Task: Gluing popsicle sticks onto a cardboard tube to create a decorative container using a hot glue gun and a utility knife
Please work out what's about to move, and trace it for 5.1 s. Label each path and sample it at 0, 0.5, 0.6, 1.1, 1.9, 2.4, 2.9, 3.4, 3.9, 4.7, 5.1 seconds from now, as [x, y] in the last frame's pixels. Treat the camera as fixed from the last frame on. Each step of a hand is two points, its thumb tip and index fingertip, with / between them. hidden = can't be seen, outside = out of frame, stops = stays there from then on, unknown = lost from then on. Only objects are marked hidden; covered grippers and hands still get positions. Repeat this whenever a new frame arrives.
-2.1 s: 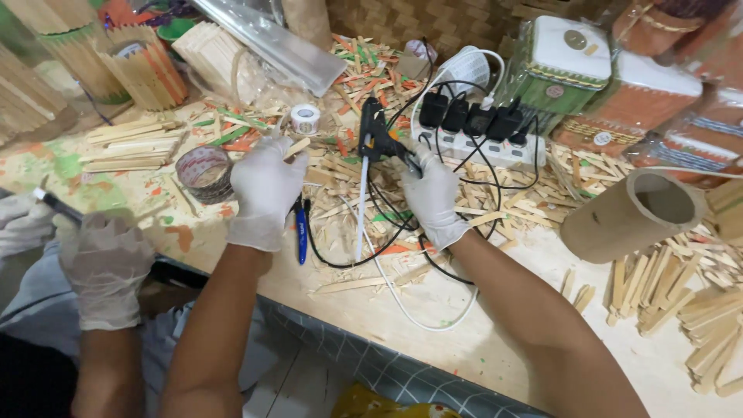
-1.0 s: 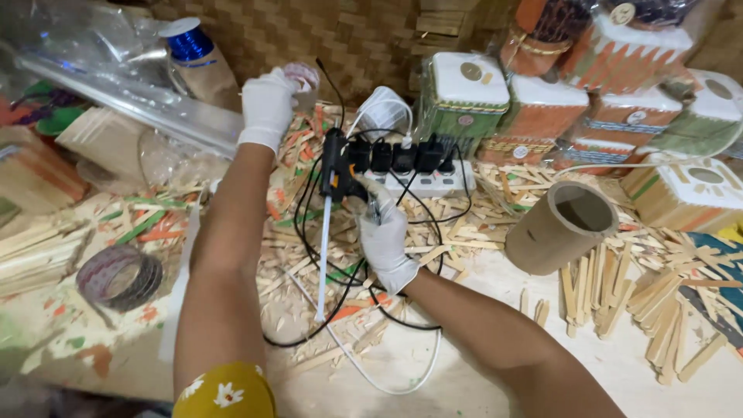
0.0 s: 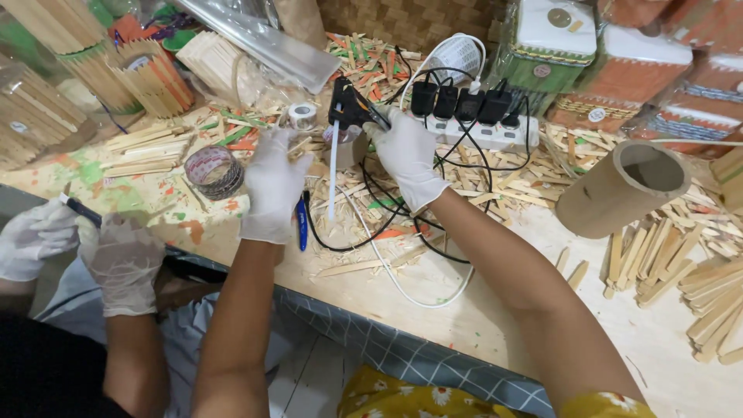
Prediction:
black hot glue gun: [351, 108] [345, 108] [344, 112] [329, 126] [333, 144] stops
brown tape roll: [346, 145] [330, 148] [334, 151] [335, 163] stops
utility knife: [378, 117] [371, 115] [372, 117] [351, 130] [511, 187] [651, 238] [689, 271] [675, 276] [685, 285] [738, 273] [695, 282]
wooden popsicle stick: [298, 147] hidden hidden hidden hidden [552, 245] [639, 245] [643, 264] [655, 274] [645, 261] [644, 264]
left hand: [311, 158]/[295, 135] [315, 142]/[306, 150] [320, 140]/[317, 142] [288, 156]/[266, 121] [312, 179]/[305, 145] [548, 255]/[548, 268] [628, 255]/[634, 266] [644, 269]/[655, 283] [654, 275]/[663, 293] [638, 267]/[644, 284] [636, 269]/[640, 286]
right hand: [365, 129]/[375, 117] [363, 130]/[372, 122] [363, 130]/[371, 122] [345, 144]/[355, 136] [382, 146]/[394, 140] [673, 211]/[636, 250] [678, 271]/[681, 280] [655, 279]/[670, 275] [665, 290]/[682, 288] outside/[720, 290] [729, 270]/[668, 296]

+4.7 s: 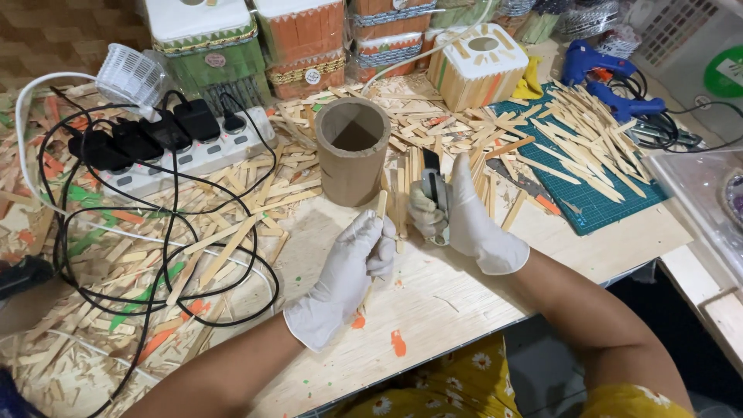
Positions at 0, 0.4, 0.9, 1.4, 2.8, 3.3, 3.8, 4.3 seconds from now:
utility knife: [435, 186] [422, 206] [410, 214] [419, 226] [434, 172] [433, 192] [421, 204] [420, 212]
cardboard tube: [352, 152] [352, 152] [352, 152] [352, 152] [298, 156] stops
wooden popsicle stick: [381, 210] [384, 212] [387, 222] [395, 241] [297, 150] [380, 183] [392, 219] [397, 225]
left hand: [380, 219]/[392, 232] [381, 220]/[393, 233] [388, 225]/[399, 234] [395, 244]/[402, 258] [313, 170]/[305, 117] [381, 196]/[390, 200] [393, 210]/[400, 215] [401, 220]/[409, 225]
right hand: [471, 150]/[436, 205] [431, 185]/[416, 226] [398, 224]/[416, 220] [397, 242]/[431, 220] [419, 180]/[446, 174] [421, 204]/[436, 194] [403, 214]/[428, 205] [400, 225]/[429, 213]

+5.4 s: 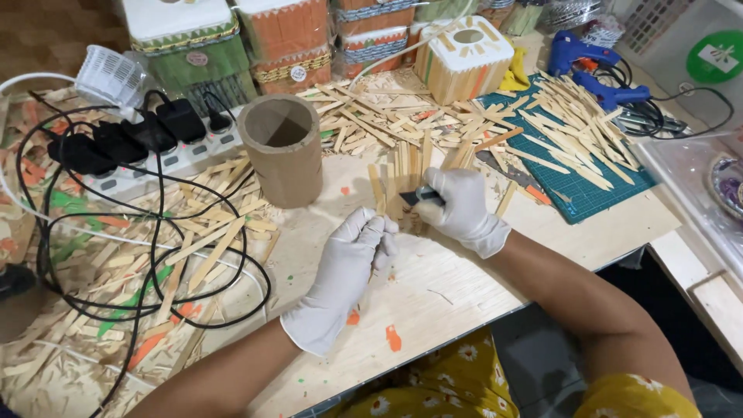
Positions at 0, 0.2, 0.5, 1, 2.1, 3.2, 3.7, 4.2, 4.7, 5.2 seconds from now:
utility knife: [425, 195] [416, 210] [413, 211] [439, 169] [419, 221] [416, 223] [417, 223] [417, 226] [443, 157] [476, 136]
wooden popsicle stick: [381, 212] [386, 219] [389, 227] [404, 223] [397, 246] [392, 245] [391, 260] [395, 268] [395, 233] [377, 220]
left hand: [380, 218]/[392, 230] [389, 219]/[402, 231] [392, 224]/[403, 236] [403, 229]/[415, 246] [400, 233]/[406, 246] [395, 231]/[395, 241] [398, 231]/[400, 241] [399, 235]/[405, 243] [397, 235]/[406, 229] [378, 215]/[378, 216]
right hand: [405, 204]/[434, 197] [398, 223]/[424, 206] [397, 233]/[420, 207] [421, 175]/[445, 176] [400, 247]/[426, 212] [400, 252]/[421, 214] [401, 248]/[425, 217] [396, 250]/[424, 217] [436, 158]/[444, 167] [469, 133]/[479, 147]

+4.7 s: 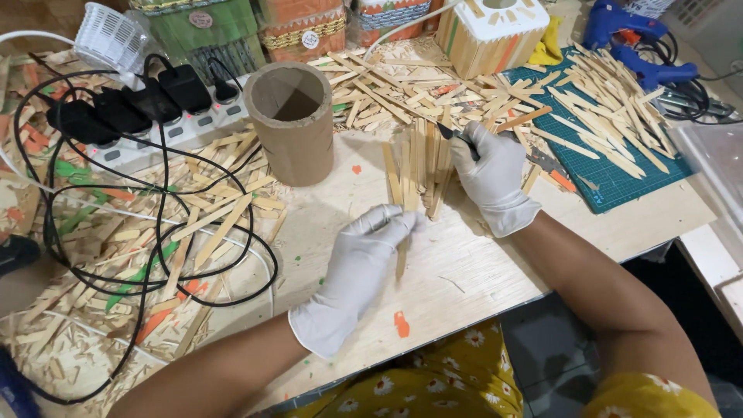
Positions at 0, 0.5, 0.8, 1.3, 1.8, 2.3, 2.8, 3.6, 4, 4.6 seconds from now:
utility knife: [461, 139] [499, 117] [515, 97] [504, 104] [487, 110] [475, 117] [480, 124] [469, 132] [454, 139] [456, 134]
wooden popsicle stick: [406, 221] [387, 205] [367, 245] [370, 262] [370, 262] [370, 262] [370, 262] [370, 262] [370, 262] hidden
wooden popsicle stick: [391, 174] [391, 174] [391, 174] [414, 182] [428, 168] [424, 182] [428, 177] [425, 160] [415, 165] [429, 181]
left hand: [408, 223]/[418, 217] [388, 201]/[389, 201] [373, 238]/[349, 236] [392, 177]/[397, 172] [415, 193]/[416, 165] [413, 164]/[427, 169] [420, 170]/[416, 172] [407, 159]/[420, 150] [397, 153]/[407, 155] [404, 169]/[411, 168]
right hand: [453, 140]/[462, 150] [492, 114]/[500, 129] [513, 95]/[516, 115] [499, 103]/[508, 114] [472, 113]/[494, 120] [459, 124]/[485, 121] [462, 131]/[487, 128] [453, 140]/[474, 135] [440, 150]/[468, 141] [439, 142]/[464, 135]

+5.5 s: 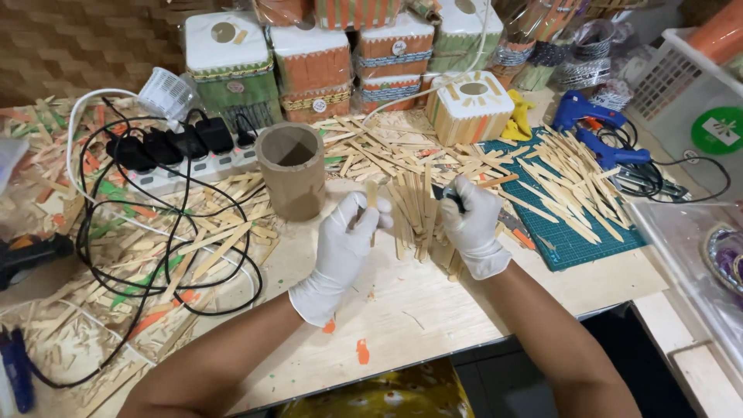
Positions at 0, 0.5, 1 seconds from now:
utility knife: [450, 196] [395, 198] [411, 204]
wooden popsicle stick: [371, 210] [379, 195] [387, 201]
left hand: [374, 213]/[383, 212] [379, 197]/[387, 202] [385, 204]/[388, 220]
right hand: [443, 201]/[449, 208] [392, 194]/[401, 212] [396, 217]/[415, 210]

